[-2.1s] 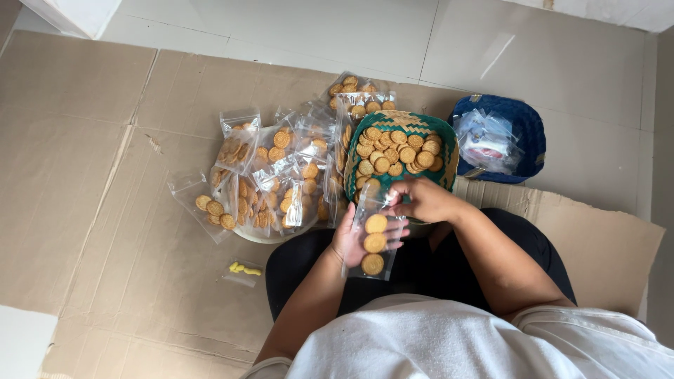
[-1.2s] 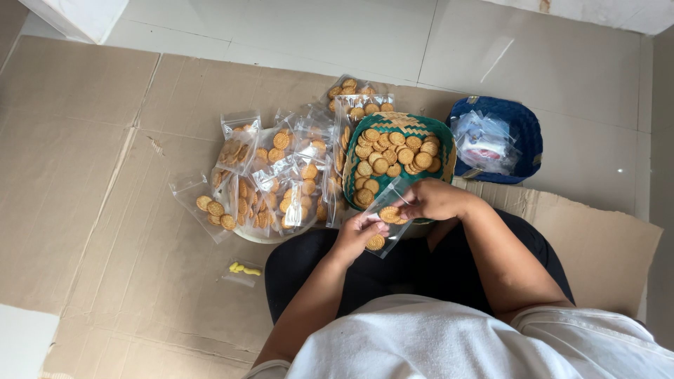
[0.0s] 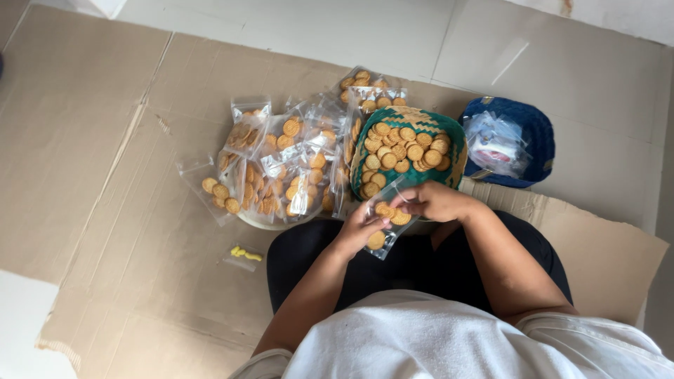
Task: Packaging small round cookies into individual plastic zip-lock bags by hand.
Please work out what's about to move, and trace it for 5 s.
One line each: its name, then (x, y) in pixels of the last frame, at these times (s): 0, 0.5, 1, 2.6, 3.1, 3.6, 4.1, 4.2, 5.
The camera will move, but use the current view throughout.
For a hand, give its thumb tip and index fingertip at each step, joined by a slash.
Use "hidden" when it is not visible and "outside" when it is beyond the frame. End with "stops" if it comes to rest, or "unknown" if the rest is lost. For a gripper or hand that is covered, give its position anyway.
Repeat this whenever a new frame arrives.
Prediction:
clear zip-lock bag with a few cookies: (388, 218) (391, 213) (391, 211) (387, 206) (394, 193) (394, 225) (390, 240) (389, 248) (399, 245)
small clear bag of yellow candies: (243, 257) (243, 257) (244, 253) (219, 260) stops
left hand: (391, 219)/(383, 207) (230, 251)/(227, 241) (229, 259)/(226, 256) outside (357, 274)/(357, 231) (364, 243)/(360, 205) (386, 251)/(384, 244) (385, 258)/(384, 252) (398, 255)/(398, 236)
right hand: (399, 212)/(391, 209) (408, 202)/(400, 203) (409, 202)/(400, 201) (407, 200)/(396, 199) (418, 189)/(407, 186) (417, 214)/(403, 211) (413, 237)/(398, 230) (417, 246)/(401, 238) (413, 241)/(394, 234)

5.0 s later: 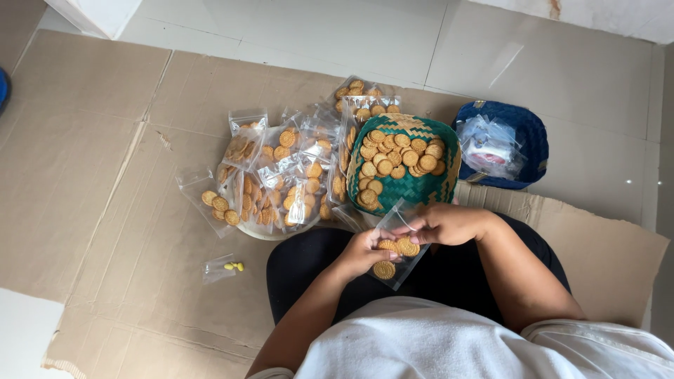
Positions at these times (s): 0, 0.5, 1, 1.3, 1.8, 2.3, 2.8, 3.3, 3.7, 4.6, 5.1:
clear zip-lock bag with a few cookies: (397, 247) (414, 262) (386, 247) (363, 208) (372, 211) (369, 210) (373, 212) (379, 217) (381, 219) (382, 218) (383, 230)
small round cookie: hidden hidden hidden hidden hidden hidden (413, 159) (421, 152) (401, 171) (388, 203) (381, 213)
filled clear bag of cookies: (353, 218) (354, 224) (332, 207) (332, 204) stops
left hand: (398, 257)/(396, 239) (404, 277)/(405, 257) (387, 262)/(385, 242) (367, 219)/(359, 205) (374, 220)/(368, 207) (372, 219)/(365, 206) (375, 221)/(370, 207) (379, 227)/(375, 212) (380, 230)/(376, 214) (380, 229)/(378, 214) (385, 234)/(381, 226)
right hand: (410, 243)/(391, 237) (380, 236)/(374, 217) (342, 218)/(354, 221) (370, 201)/(378, 202) (417, 182)/(412, 163) (403, 194)/(404, 194) (419, 163)/(418, 157) (429, 150)/(429, 139) (405, 168)/(409, 160) (396, 204)/(385, 192) (395, 215)/(388, 201)

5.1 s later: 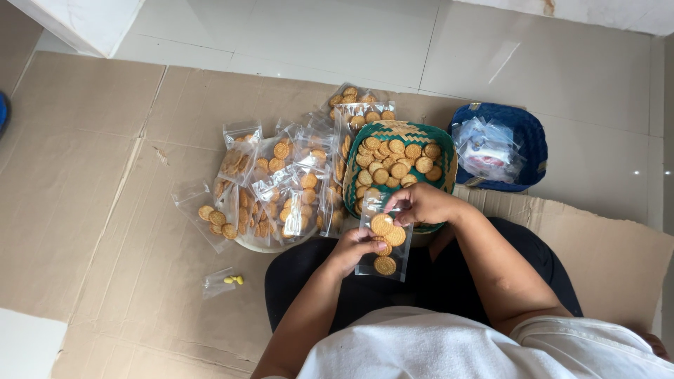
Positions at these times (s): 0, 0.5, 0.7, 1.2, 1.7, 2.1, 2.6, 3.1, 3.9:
small round cookie: (381, 223) (373, 228) (373, 229) (376, 230) (375, 236) (374, 237) (369, 234) (374, 240) (374, 236)
left hand: (386, 244)/(382, 236) (386, 238)/(383, 228) (385, 239)/(381, 226) (385, 237)/(383, 230) (385, 242)/(381, 233) (389, 241)/(384, 235) (379, 233)/(377, 227) (386, 232)/(384, 229) (378, 216)/(378, 214)
right hand: (396, 225)/(388, 211) (387, 229)/(382, 220) (386, 230)/(382, 224) (387, 232)/(391, 224) (390, 235)/(385, 230) (390, 238)/(381, 232) (382, 221)/(386, 215) (385, 222)/(385, 217) (383, 215)/(383, 209)

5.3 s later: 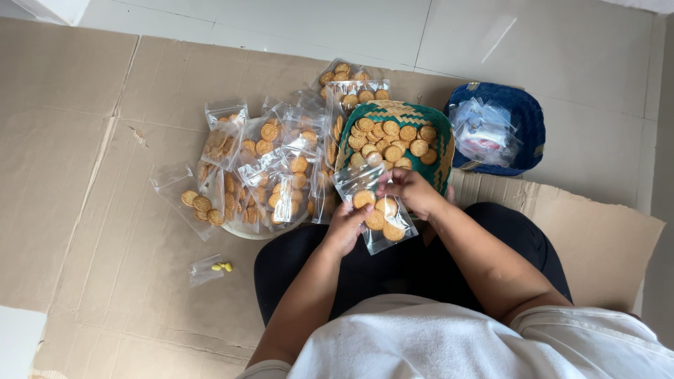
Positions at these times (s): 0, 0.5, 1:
right hand: (377, 186)/(378, 180) (371, 217)/(371, 203) (387, 216)/(394, 212)

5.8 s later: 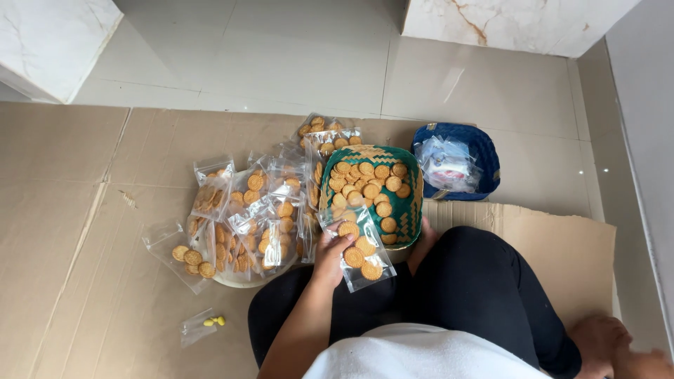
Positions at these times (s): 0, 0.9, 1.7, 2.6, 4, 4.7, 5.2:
clear zip-lock bag with a few cookies: (357, 247) (376, 265) (371, 259) (331, 117) (331, 138) stops
small round cookie: (349, 231) (368, 253) (366, 252) hidden hidden hidden hidden
left hand: (351, 233)/(343, 221) (373, 244)/(371, 237) (359, 232)/(359, 234) (382, 246)/(389, 245) (362, 309)/(364, 306) (236, 328)/(238, 326) unknown

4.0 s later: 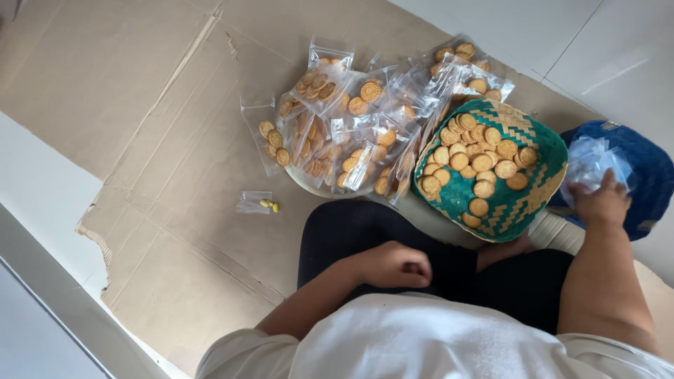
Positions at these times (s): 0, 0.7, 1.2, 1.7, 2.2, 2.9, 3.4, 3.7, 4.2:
empty clear zip-lock bag: hidden hidden hidden hidden hidden hidden (581, 163) (647, 157) (432, 220)
left hand: (422, 279)/(424, 276) (284, 221)/(286, 220) unknown
right hand: (572, 183)/(612, 168) (555, 196)/(573, 176) (556, 194)/(572, 176) (557, 195)/(586, 188) (541, 197)/(584, 189) (544, 187)/(585, 185) (568, 192)/(578, 173) (653, 176)/(662, 158) (451, 235)/(451, 217)

